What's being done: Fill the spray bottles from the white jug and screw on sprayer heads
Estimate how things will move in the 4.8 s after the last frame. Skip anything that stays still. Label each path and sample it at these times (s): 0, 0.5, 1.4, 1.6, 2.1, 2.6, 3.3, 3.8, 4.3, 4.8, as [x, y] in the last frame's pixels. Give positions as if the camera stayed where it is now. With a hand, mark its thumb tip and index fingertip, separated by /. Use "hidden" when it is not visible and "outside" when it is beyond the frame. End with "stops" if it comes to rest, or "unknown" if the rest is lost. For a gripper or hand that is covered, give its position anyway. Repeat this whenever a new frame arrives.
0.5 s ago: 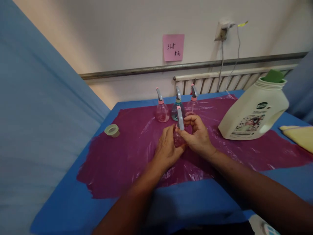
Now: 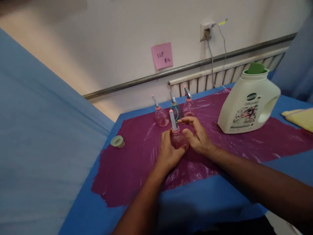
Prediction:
pink spray bottle with grey trigger head: [178, 136] [161, 131] [139, 125] stops
pink spray bottle with grey trigger head: [160, 116] [160, 116] [160, 116] [160, 116] [160, 116] [159, 115] [181, 135] [182, 138] stops
right hand: [181, 130]/[182, 121] [190, 123]/[186, 117] [177, 136]/[175, 130] [177, 138]/[174, 132] [176, 138]/[174, 132] [177, 135]/[175, 130] [178, 131]/[181, 123] [179, 133]/[182, 118] stops

